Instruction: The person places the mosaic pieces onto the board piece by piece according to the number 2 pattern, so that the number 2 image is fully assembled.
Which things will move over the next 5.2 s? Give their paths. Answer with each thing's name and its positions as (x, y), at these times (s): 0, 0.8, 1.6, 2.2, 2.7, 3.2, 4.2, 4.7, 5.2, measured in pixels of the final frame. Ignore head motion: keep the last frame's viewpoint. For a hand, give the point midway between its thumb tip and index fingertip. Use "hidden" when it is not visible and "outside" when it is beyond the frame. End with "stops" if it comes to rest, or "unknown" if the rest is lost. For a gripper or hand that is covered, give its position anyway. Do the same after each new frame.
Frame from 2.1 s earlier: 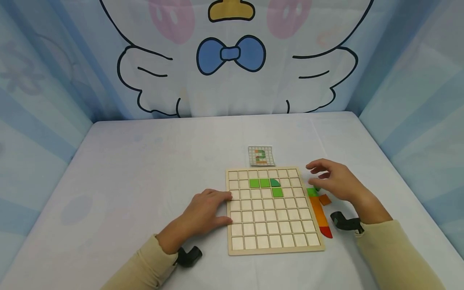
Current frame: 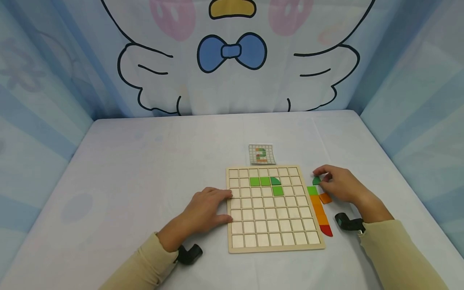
dark green quarter-circle tile: (316, 181) (313, 179) (309, 178) (309, 176) (306, 176) (296, 182) (283, 197) (282, 201) (281, 201)
right hand: (316, 179) (314, 177) (308, 177) (309, 174) (304, 174) (296, 179) (282, 197) stops

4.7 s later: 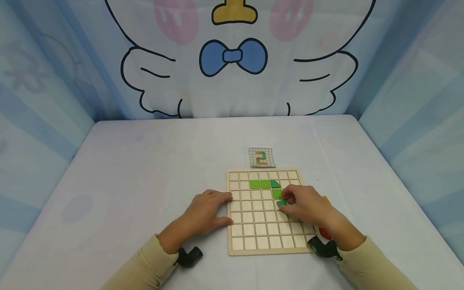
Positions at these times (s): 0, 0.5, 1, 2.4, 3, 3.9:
right hand: (281, 202) (283, 200) (282, 200) (294, 188) (315, 184) (314, 187)

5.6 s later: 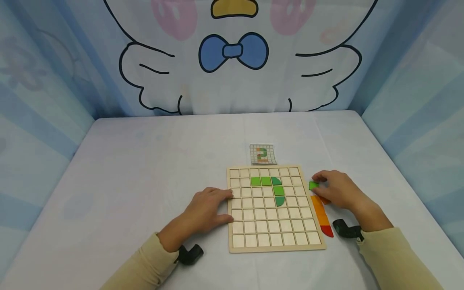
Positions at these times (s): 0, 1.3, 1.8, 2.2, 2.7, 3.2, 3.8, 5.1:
light green square tile: (314, 185) (306, 182) (294, 185) (284, 189) (278, 193) (274, 196) (271, 199) (270, 201)
right hand: (312, 184) (306, 181) (294, 184) (285, 187) (278, 193) (274, 195) (271, 198) (269, 199)

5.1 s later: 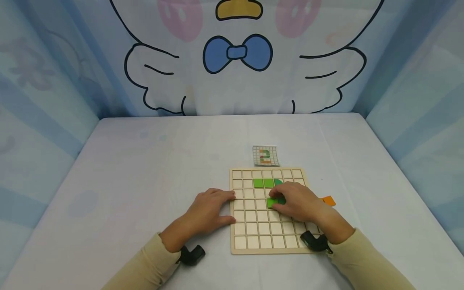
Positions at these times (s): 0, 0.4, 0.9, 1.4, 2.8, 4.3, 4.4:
right hand: (272, 201) (271, 201) (273, 197) (279, 194) (325, 196) (326, 200) (326, 200)

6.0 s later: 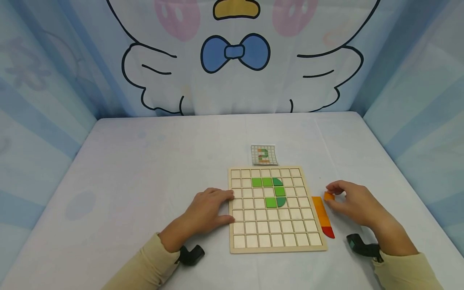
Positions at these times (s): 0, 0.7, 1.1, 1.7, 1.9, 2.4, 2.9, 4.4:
orange square tile: (329, 197) (312, 194) (298, 199) (280, 203) (275, 205) (267, 210) (264, 213) (261, 214)
right hand: (326, 196) (310, 193) (297, 197) (278, 201) (274, 203) (265, 208) (262, 210) (265, 206)

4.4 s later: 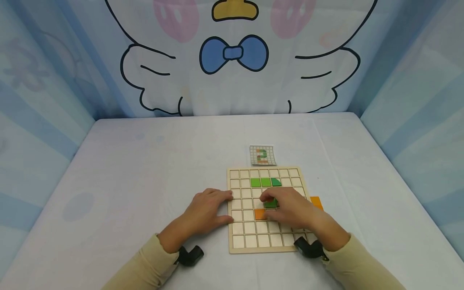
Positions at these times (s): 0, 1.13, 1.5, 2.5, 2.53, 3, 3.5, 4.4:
red quarter-circle tile: (326, 232) (326, 232) (326, 232) (322, 218) (321, 217) (320, 209) (323, 207) (326, 208)
orange square tile: (316, 201) (316, 201) (316, 201) (313, 192) (313, 191) (311, 185) stops
orange square tile: (320, 208) (320, 208) (320, 208) (316, 201) (315, 200) (314, 193) stops
orange square tile: (322, 221) (322, 221) (322, 221) (319, 210) (318, 209) (317, 201) stops
right hand: (264, 206) (313, 202) (321, 214) (322, 213) (322, 212) (319, 208) (320, 207) (323, 207)

